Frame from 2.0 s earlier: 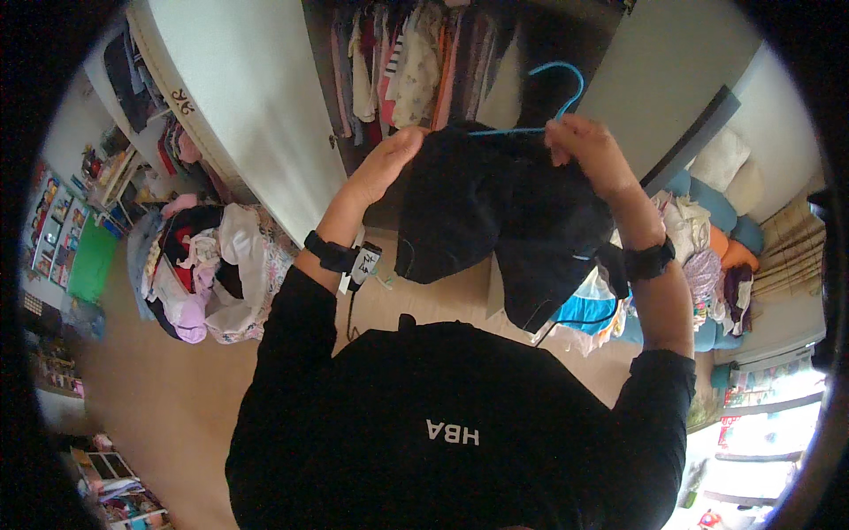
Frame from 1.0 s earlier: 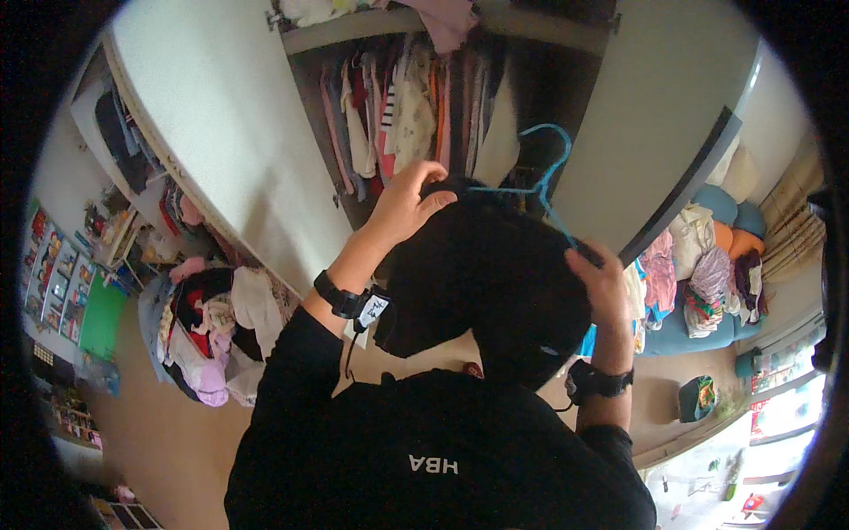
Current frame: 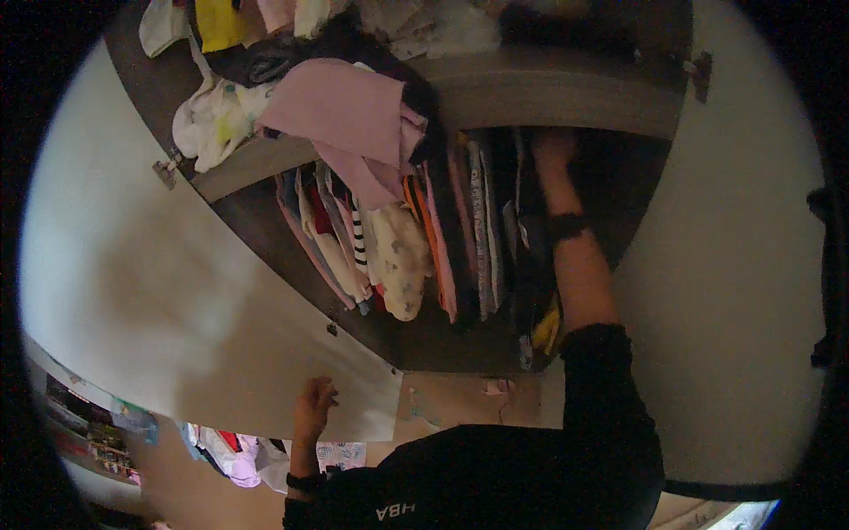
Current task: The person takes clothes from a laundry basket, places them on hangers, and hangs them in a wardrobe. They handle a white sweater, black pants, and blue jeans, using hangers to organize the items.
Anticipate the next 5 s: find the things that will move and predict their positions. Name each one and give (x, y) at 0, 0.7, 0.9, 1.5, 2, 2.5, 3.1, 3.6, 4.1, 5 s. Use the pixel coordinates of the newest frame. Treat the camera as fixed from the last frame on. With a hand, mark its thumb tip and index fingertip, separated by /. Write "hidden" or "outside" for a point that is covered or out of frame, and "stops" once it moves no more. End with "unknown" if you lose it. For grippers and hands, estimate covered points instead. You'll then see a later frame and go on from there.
black pants: (533, 232) (536, 227) (525, 228) (490, 233) hidden hidden hidden hidden hidden hidden
left hand: (330, 387)/(330, 382) (324, 400)/(324, 396) (328, 410)/(329, 406) (343, 407)/(343, 405) (308, 467)/(309, 463) outside outside (281, 503)/(282, 502) (311, 483)/(307, 476) (283, 500)/(282, 503)
right hand: (536, 129)/(549, 120) (552, 140)/(558, 134) (534, 152)/(542, 148) (496, 180)/(502, 176) (489, 345)/(495, 340) (401, 462)/(409, 458) (331, 471)/(335, 466) (321, 458)/(322, 451) (336, 465)/(344, 458) (310, 469)/(320, 473)

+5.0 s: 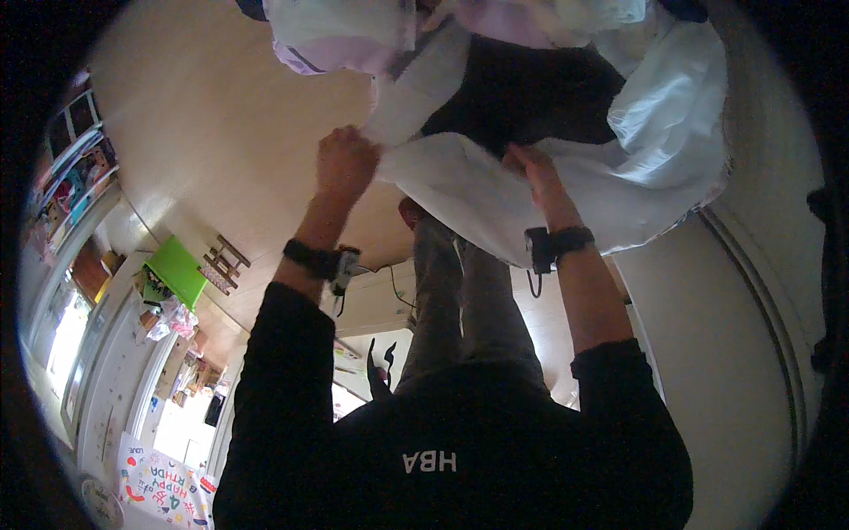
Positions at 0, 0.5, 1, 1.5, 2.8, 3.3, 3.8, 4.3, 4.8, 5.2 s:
black footed leggings: (531, 99) (515, 97) (580, 226) outside hidden hidden hidden hidden outside hidden
left hand: (374, 152)/(362, 151) (362, 184)/(352, 167) (368, 239)/(359, 224) (452, 421)/(405, 106) unknown
right hand: (503, 150)/(498, 158) (449, 136)/(473, 124) (551, 204)/(573, 176) (513, 345)/(610, 306) unknown

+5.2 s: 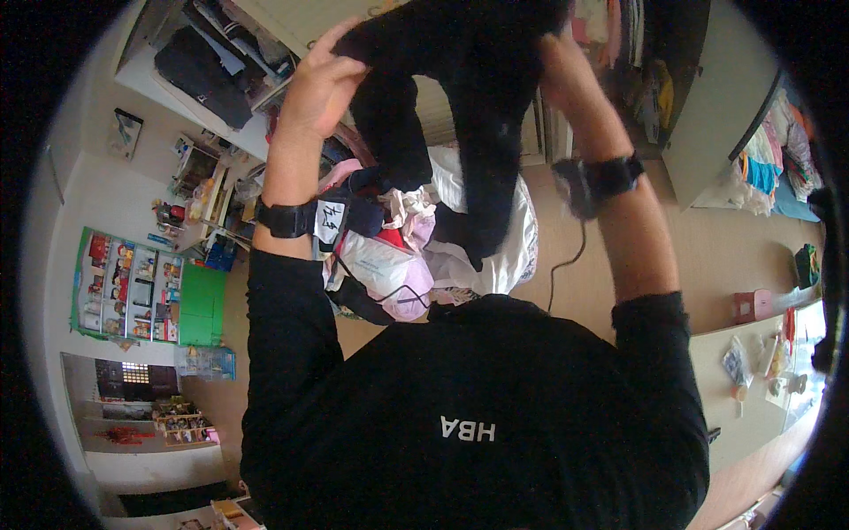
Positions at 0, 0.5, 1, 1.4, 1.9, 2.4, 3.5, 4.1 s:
black footed leggings: (458, 60) (499, 68) (607, 122) (632, 73) (649, 52) (665, 63) (747, 146) (734, 142)
left hand: (356, 57)/(365, 26) (446, 78)/(422, 44) (520, 12)/outside outside outside outside (732, 134)/(734, 134) (722, 119)/(724, 114)
right hand: (517, 32)/(511, 26) (500, 11)/outside (699, 12)/(688, 21) (725, 72)/(717, 48) (704, 24)/(705, 32) (710, 61)/(704, 54) (760, 138)/(756, 134) (746, 160)/(739, 159)

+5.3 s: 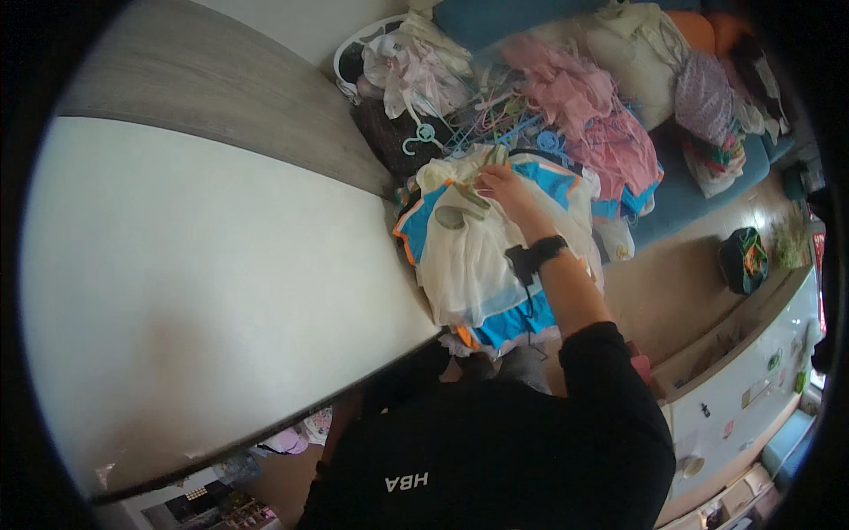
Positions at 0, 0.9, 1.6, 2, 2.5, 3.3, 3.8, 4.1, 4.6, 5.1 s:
black footed leggings: (398, 384) hidden (392, 374) (324, 397) (295, 419) (247, 468) (251, 455) (260, 461) (245, 462) (250, 459)
blue plastic hanger: hidden (512, 97) (458, 147) (517, 408) (323, 416) (195, 441) (199, 435) (226, 448) (206, 442) (206, 436)
left hand: (362, 398)/(358, 383) (384, 414)/(378, 410) (353, 385)/(348, 379) (289, 382)/(280, 369) (261, 398)/(251, 390) (195, 428)/(189, 426) (200, 440)/(192, 435) (226, 438)/(214, 437) (192, 452)/(192, 443) (214, 457)/(214, 448)
right hand: (484, 173)/(479, 170) (512, 88)/(515, 84) (488, 155)/(480, 160) (539, 440)/(538, 391) (373, 454)/(370, 443) (296, 498)/(264, 456) (293, 448)/(288, 432) (273, 461)/(272, 449) (224, 448)/(232, 444) (222, 439)/(227, 428)

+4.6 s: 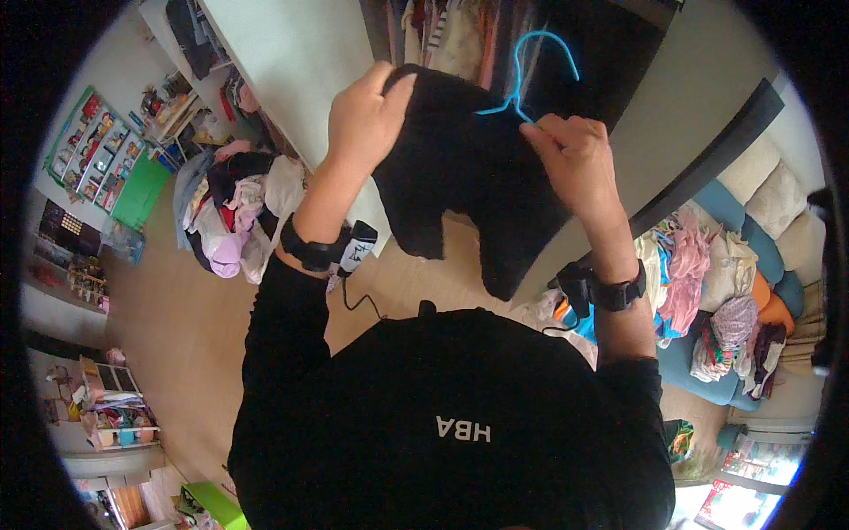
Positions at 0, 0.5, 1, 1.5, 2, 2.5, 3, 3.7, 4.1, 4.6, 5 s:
black footed leggings: (464, 166) (467, 172) (466, 184) (480, 192) (461, 197) (487, 166) (475, 132) (464, 136) (513, 127) (601, 109) (583, 77)
blue plastic hanger: (513, 101) (529, 102) (521, 121) (495, 119) (485, 120) (509, 86) (505, 57) (518, 69) (559, 62) (641, 52) (619, 41)
left hand: (411, 73)/(394, 75) (432, 113)/(414, 113) (431, 121)/(411, 121) (444, 132)/(423, 133) (438, 111)/(429, 110) (370, 101)/(375, 102) (448, 86)/(445, 79) (471, 111)/(470, 90) (443, 130)/(455, 124) (408, 162)/(418, 160) (412, 140)/(415, 141)
right hand: (524, 131)/(539, 141) (534, 127)/(541, 131) (515, 129)/(526, 137) (491, 124)/(501, 142) (478, 120)/(485, 140) (505, 84)/(512, 106) (500, 54)/(509, 77) (479, 83)/(470, 92) (549, 97)/(555, 106) (630, 76)/(646, 90) (605, 46)/(621, 50)

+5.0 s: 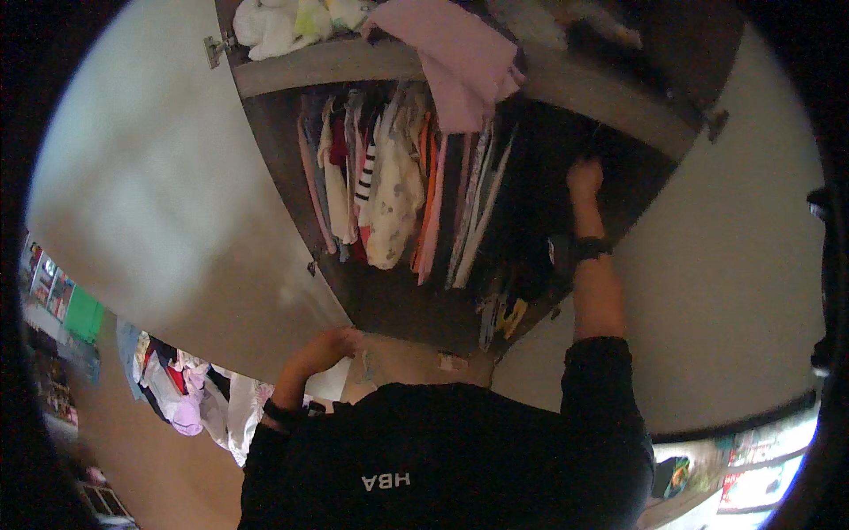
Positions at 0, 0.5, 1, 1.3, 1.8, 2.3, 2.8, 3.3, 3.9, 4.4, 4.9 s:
black footed leggings: (547, 199) (516, 196) hidden hidden hidden hidden hidden hidden hidden hidden hidden
dark brown garment: hidden hidden hidden hidden hidden (222, 387) (243, 393) (251, 384) (205, 388) (152, 433) (141, 421)
left hand: (358, 348)/(361, 341) (331, 370)/(335, 367) (330, 396)/(332, 397) (269, 431)/(266, 420) outside (176, 490)/(174, 483) (215, 473)/(217, 470) (225, 474)/(227, 471) (205, 463)/(206, 460) (159, 469)/(170, 456) (130, 427)/(131, 410)
right hand: (574, 154)/(590, 154) (530, 128)/(540, 123) (505, 151)/(513, 144) (477, 202)/(486, 191) (333, 418)/(336, 414) (252, 411)/(256, 406) (272, 421)/(282, 413) (272, 395)/(265, 387) (219, 383)/(221, 383) (178, 423)/(174, 407) (199, 429)/(202, 416)

